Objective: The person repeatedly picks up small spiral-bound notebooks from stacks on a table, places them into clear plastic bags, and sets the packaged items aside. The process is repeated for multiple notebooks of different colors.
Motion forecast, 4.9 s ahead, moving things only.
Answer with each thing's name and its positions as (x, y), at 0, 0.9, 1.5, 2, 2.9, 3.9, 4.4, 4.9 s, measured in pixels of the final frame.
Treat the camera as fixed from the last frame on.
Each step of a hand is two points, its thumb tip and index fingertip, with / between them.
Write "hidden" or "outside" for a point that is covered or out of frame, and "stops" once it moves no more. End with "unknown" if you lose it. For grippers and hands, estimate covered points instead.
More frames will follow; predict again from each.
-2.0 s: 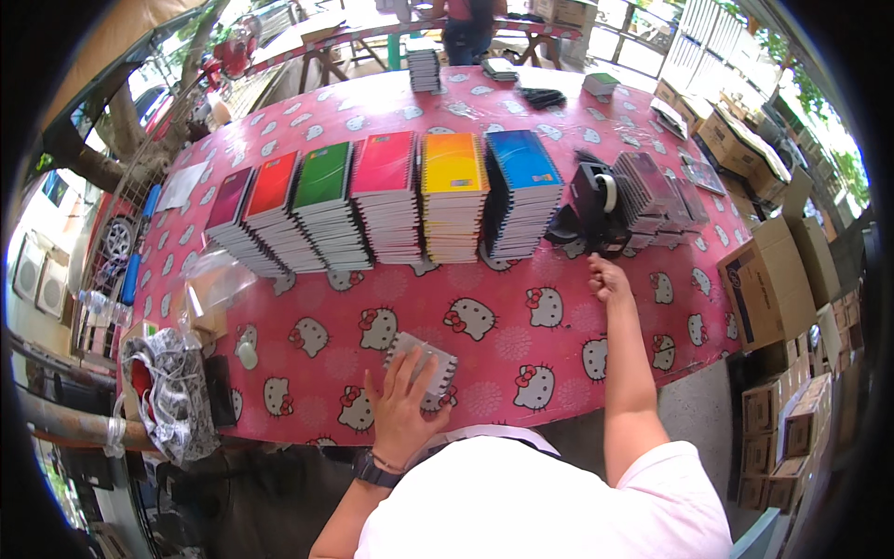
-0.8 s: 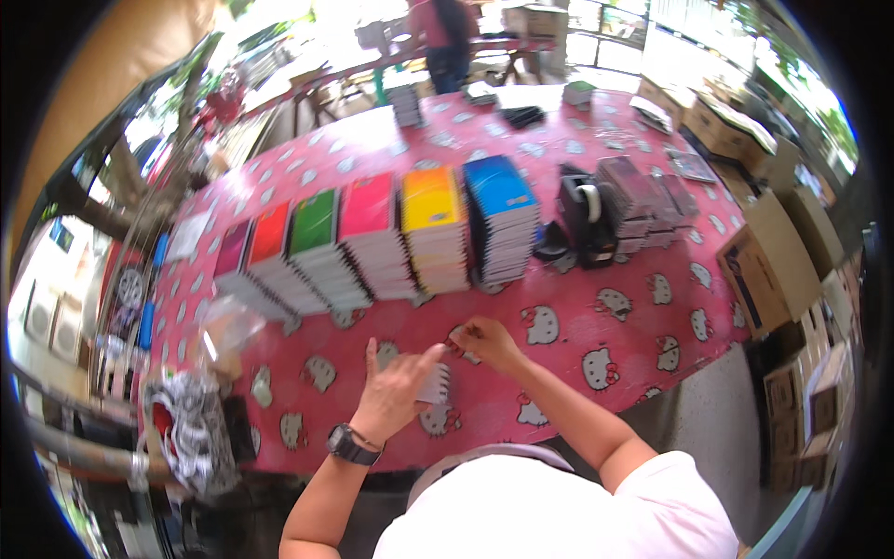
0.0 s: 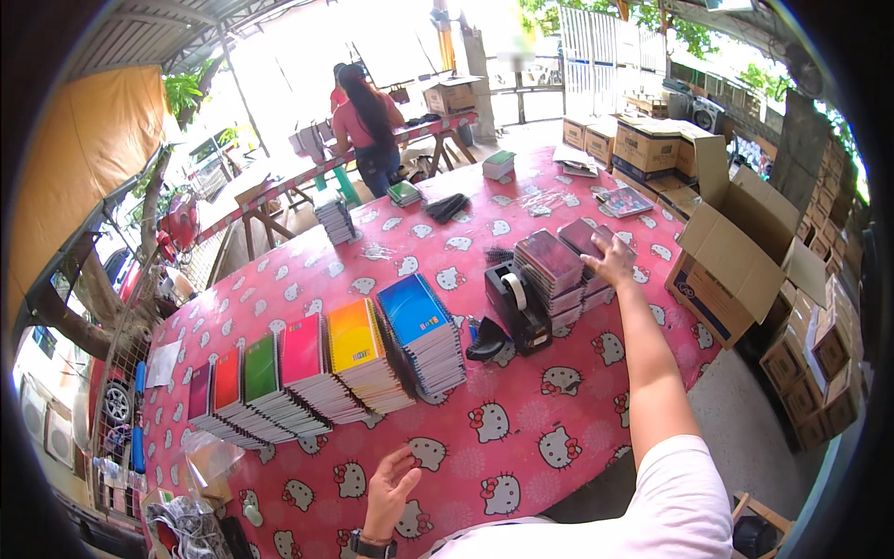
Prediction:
plastic-wrapped notebook pack: (585, 240) hidden hidden hidden hidden (565, 248) stops
clear plastic sheet: (212, 458) (212, 458) (203, 459) (182, 477) (207, 447) (307, 534) (366, 509) (322, 526)
left hand: (420, 470)/(410, 449) (360, 532)/(352, 524) outside (217, 504)/(218, 497) (197, 461)/(198, 464) (294, 536)/(300, 534) (314, 508)/(320, 519) (312, 497)/(314, 507)
right hand: (583, 259)/(598, 231) (365, 454)/(359, 448) (220, 446)/(225, 445) (230, 498)/(227, 499) (307, 492)/(307, 491) (389, 476)/(386, 476) (447, 423)/(455, 421) (429, 436)/(430, 430)

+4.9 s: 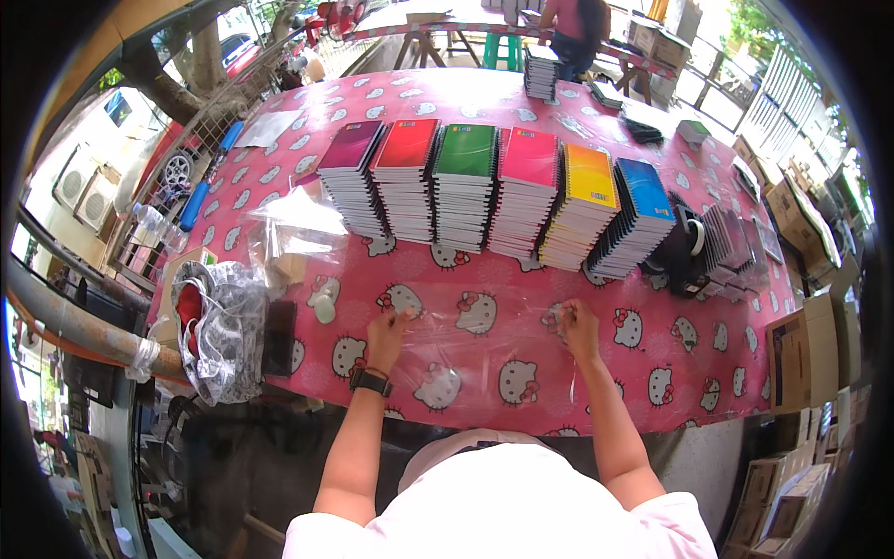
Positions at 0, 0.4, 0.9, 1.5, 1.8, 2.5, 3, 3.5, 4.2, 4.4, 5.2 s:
clear plastic sheet: (479, 349) (473, 324) (393, 338) stops
clear plastic sheet: hidden (281, 260) (242, 249) (256, 237) stops
purple spiral notebook: (352, 145) (352, 145) (352, 145) (363, 139) (295, 165) (472, 350) (476, 350) (464, 334) hidden hidden hidden
red spiral notebook: (408, 144) (408, 144) (408, 144) (408, 144) (408, 144) (410, 139) (411, 141) (481, 356) (477, 354) (474, 360) (456, 333)
green spiral notebook: (465, 150) (465, 150) (465, 150) (465, 150) (465, 150) (465, 150) (465, 150) (465, 150) (461, 119) (474, 295) (478, 357)
left hand: (409, 314)/(401, 326) (222, 271)/(232, 270) (229, 265)/(221, 268) (263, 363)/(252, 360) (262, 318)/(236, 299) (473, 345)/(467, 338) (466, 342)/(463, 338) (470, 340)/(466, 345) (473, 344)/(469, 343) (462, 342)/(458, 343) (472, 347)/(464, 344)
right hand: (562, 310)/(565, 306) (583, 294)/(596, 283) (482, 354)/(490, 316) (331, 185)/(323, 165) (315, 166)/(308, 155) (398, 167)/(381, 155) (391, 160)/(380, 142) (480, 324)/(471, 314) (475, 129)/(471, 119) (502, 260)/(501, 245) (511, 172)/(507, 164)

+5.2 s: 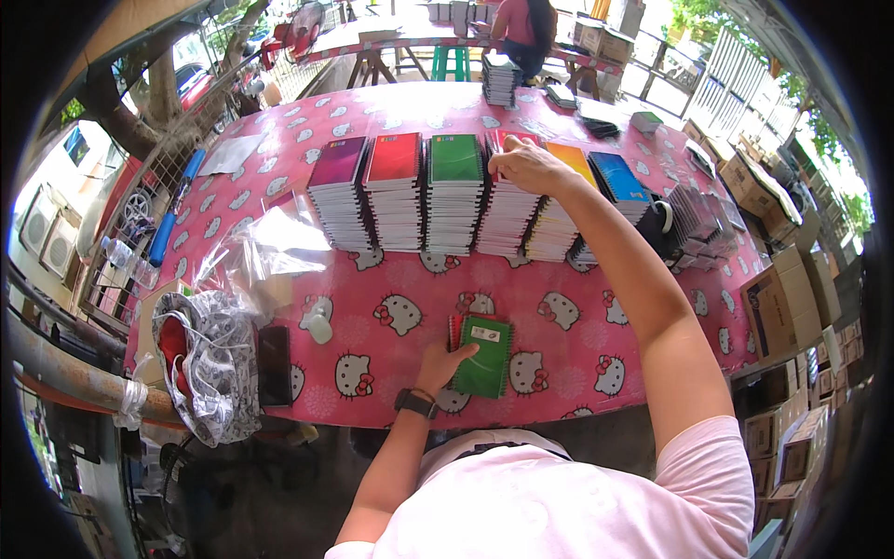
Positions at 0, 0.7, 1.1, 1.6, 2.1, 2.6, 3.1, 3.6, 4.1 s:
green spiral notebook: (482, 356) (482, 356) (483, 353) (471, 333) (471, 391) (469, 394) (465, 392) (461, 392) (470, 333)
pink spiral notebook: (515, 151) (517, 154) (506, 153) (490, 355) (483, 349) (477, 353) (478, 350) (471, 361) (486, 332)
yellow spiral notebook: (573, 162) (573, 162) (573, 162) (573, 162) (560, 173) (500, 344) (499, 351) (491, 373) (516, 370)
blue spiral notebook: (617, 176) (617, 176) (617, 176) (617, 176) (617, 176) (617, 176) (622, 173) (523, 316) (498, 345)
left hand: (475, 347)/(465, 346) (474, 346)/(460, 349) (476, 344)/(463, 342) (475, 345)/(470, 340) (471, 348)/(464, 339) (472, 345)/(465, 337) (474, 352)/(467, 339) (472, 351)/(463, 340) (488, 362)/(474, 321)
right hand: (497, 172)/(491, 165) (511, 183)/(504, 166) (510, 182)/(504, 177) (488, 323)/(475, 314) (583, 189)/(584, 176) (510, 370)/(520, 363) (638, 193)/(642, 185) (546, 274)/(540, 267) (506, 332)/(546, 292)

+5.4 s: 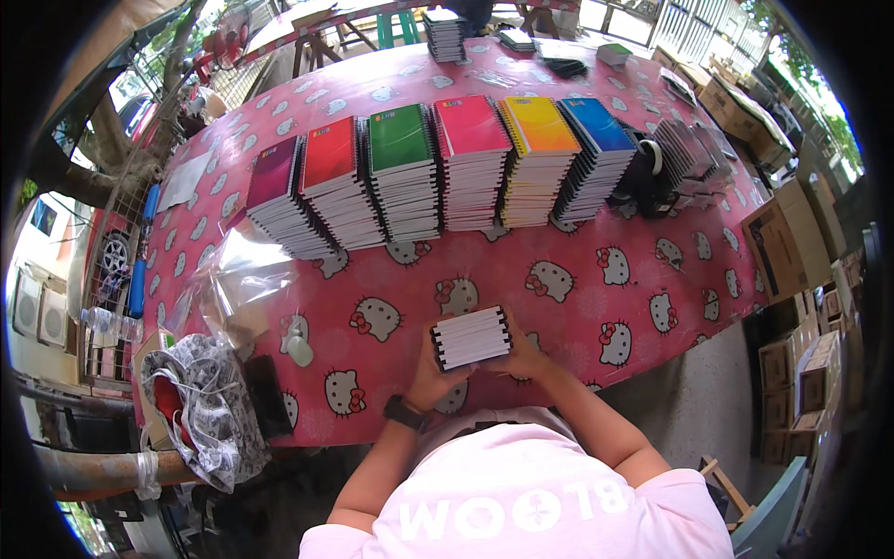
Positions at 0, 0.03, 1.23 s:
clear plastic sheet: (458, 344) (458, 344) (484, 339)
bundle of six spiral notebooks: (471, 338) (472, 339) (466, 308)
left hand: (476, 369)/(449, 318) (478, 369)/(450, 318) (470, 340)/(443, 304)
right hand: (475, 370)/(481, 310) (476, 369)/(482, 311) (516, 301)/(521, 284)

